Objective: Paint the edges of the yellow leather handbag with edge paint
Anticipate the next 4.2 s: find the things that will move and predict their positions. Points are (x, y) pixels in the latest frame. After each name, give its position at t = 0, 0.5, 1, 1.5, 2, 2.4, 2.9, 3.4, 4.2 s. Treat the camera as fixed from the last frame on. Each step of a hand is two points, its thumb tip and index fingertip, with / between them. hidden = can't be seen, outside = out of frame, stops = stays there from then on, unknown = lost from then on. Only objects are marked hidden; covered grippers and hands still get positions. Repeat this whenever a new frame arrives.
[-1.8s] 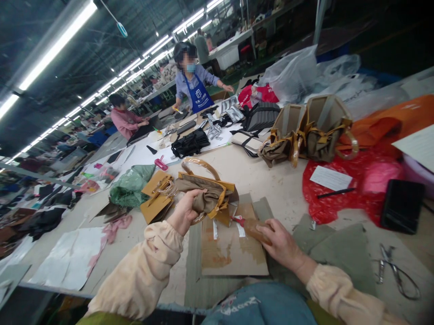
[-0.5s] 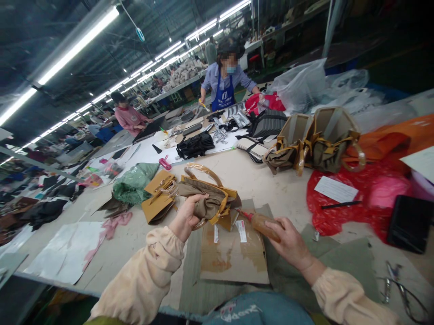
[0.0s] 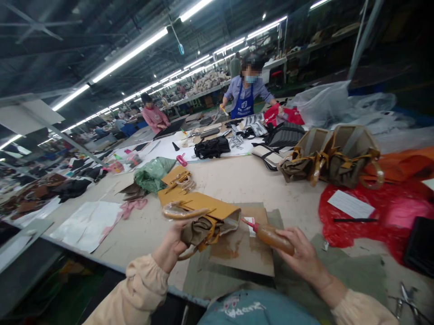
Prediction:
yellow leather handbag with olive lining pulled out: (207, 219) (215, 217) (224, 215) stops
amber squeeze bottle with red nozzle: (273, 238) (266, 258) (267, 248) (266, 247) (266, 248) (268, 246) (270, 238) (269, 245) (270, 236)
right hand: (277, 245)/(276, 234) (274, 264)/(270, 252) (276, 253)/(270, 243) (277, 255)/(267, 247) (280, 256)/(267, 247) (280, 256)/(269, 246) (283, 248)/(271, 240) (282, 253)/(270, 244) (282, 244)/(270, 242)

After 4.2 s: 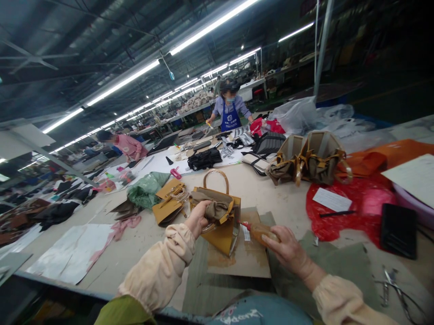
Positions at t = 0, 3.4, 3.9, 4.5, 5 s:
yellow leather handbag with olive lining pulled out: (219, 218) (216, 218) (213, 221) (211, 225) (211, 226)
amber squeeze bottle with red nozzle: (262, 234) (265, 227) (258, 219) (255, 237) (254, 233)
left hand: (215, 204)/(217, 202) (207, 204)/(211, 202) (199, 209)/(202, 206) (195, 213)/(196, 210) (195, 215)/(197, 213)
right hand: (273, 240)/(262, 239) (274, 233)/(264, 224) (262, 226)/(262, 215) (256, 235)/(259, 228) (254, 229)/(256, 224)

